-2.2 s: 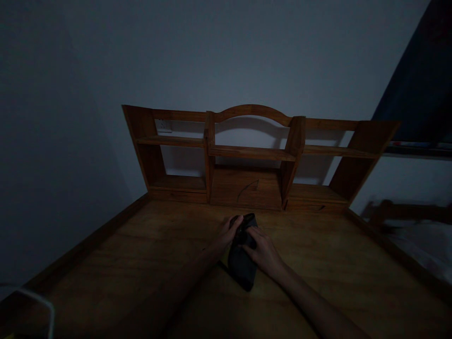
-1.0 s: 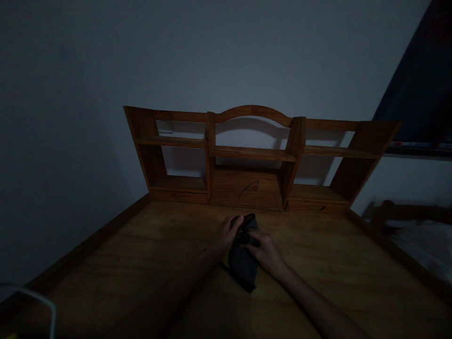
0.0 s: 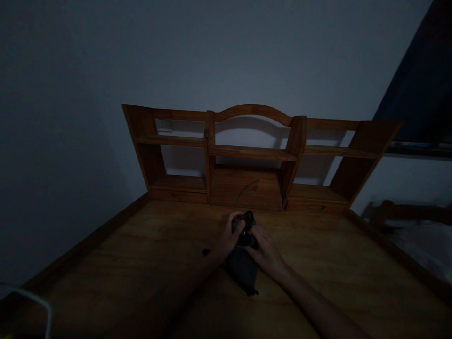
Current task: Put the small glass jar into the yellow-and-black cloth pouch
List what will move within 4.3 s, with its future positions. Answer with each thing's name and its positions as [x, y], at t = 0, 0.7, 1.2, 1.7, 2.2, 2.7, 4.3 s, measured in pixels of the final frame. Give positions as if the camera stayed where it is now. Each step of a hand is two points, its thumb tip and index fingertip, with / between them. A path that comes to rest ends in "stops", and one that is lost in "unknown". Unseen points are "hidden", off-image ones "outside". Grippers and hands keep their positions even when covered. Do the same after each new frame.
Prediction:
left hand: [242, 220]/[243, 215] [246, 222]/[243, 213] [249, 228]/[242, 213] [250, 228]/[244, 217] [251, 231]/[242, 217] [238, 216]/[241, 215] unknown
right hand: [245, 244]/[244, 237] [247, 234]/[247, 224] [245, 240]/[247, 225] [244, 243]/[246, 223] [249, 241]/[246, 223] [251, 233]/[246, 226] [244, 240]/[246, 223]

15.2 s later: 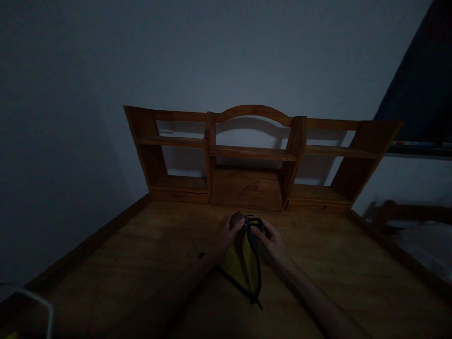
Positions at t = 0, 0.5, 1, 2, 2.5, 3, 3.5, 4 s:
right hand: [253, 228]/[250, 220] [251, 229]/[253, 222] [251, 229]/[249, 225] [245, 238]/[248, 236] [249, 235]/[246, 229] [248, 235]/[246, 229] [245, 242]/[250, 236] [251, 231]/[247, 231]

